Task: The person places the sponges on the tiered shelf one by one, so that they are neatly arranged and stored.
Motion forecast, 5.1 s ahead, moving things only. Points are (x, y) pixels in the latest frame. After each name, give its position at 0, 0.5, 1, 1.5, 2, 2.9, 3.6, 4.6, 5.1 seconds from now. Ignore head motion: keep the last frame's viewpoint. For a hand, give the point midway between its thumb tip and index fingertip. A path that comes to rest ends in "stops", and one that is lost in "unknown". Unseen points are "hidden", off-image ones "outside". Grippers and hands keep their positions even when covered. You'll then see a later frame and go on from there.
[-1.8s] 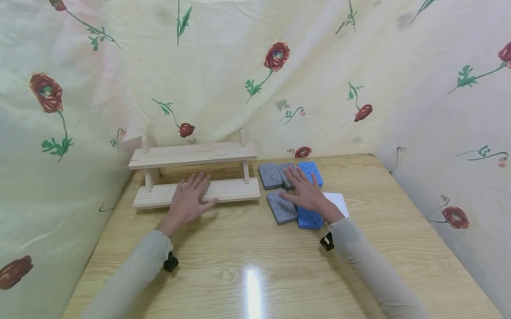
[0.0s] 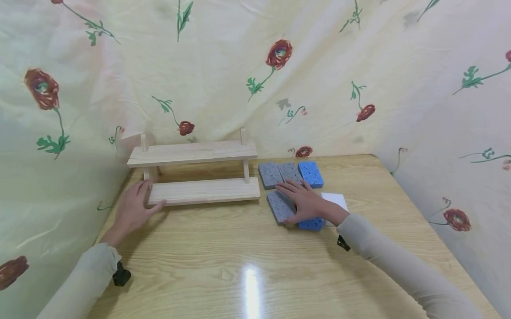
gray speckled sponge: (280, 207) (280, 207) (280, 207) (281, 207) (280, 207) (275, 192) (250, 174) (203, 151) (185, 147)
left hand: (165, 190) (159, 193) (157, 196) stops
right hand: (288, 204) (291, 204) (294, 205) (294, 205) (292, 206) (288, 193) (263, 174) (217, 152) (199, 147)

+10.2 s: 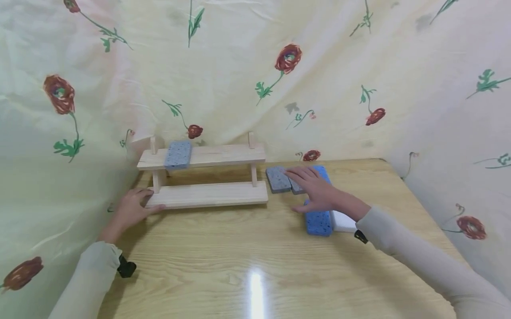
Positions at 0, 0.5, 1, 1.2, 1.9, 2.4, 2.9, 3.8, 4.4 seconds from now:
blue speckled sponge: (319, 219) (319, 219) (319, 219) (319, 219) (318, 216) (318, 216) (315, 215) (311, 212) (307, 207)
right hand: (296, 190) (317, 204) (327, 211) (328, 214) (330, 216) (331, 216) (328, 215) (325, 212) (322, 207)

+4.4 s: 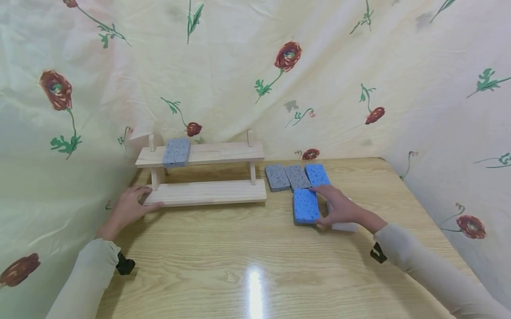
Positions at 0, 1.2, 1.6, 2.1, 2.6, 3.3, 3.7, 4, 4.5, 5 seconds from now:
blue speckled sponge: (306, 206) (293, 187) (287, 182) (275, 174) (263, 167) (249, 161) (240, 157) (233, 153) (224, 149) (217, 148)
right hand: (321, 205) (309, 188) (302, 183) (291, 176) (279, 168) (264, 162) (255, 157) (248, 153) (240, 149) (233, 148)

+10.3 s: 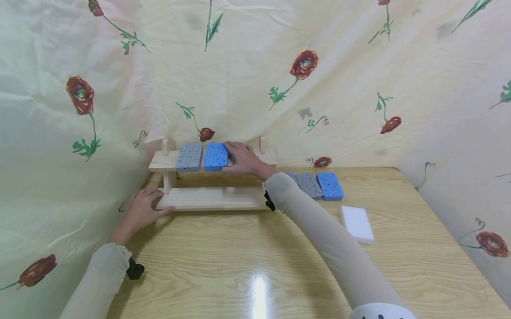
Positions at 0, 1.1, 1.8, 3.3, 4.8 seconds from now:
right hand: (230, 156) (232, 156) (240, 166) (315, 196) (363, 221)

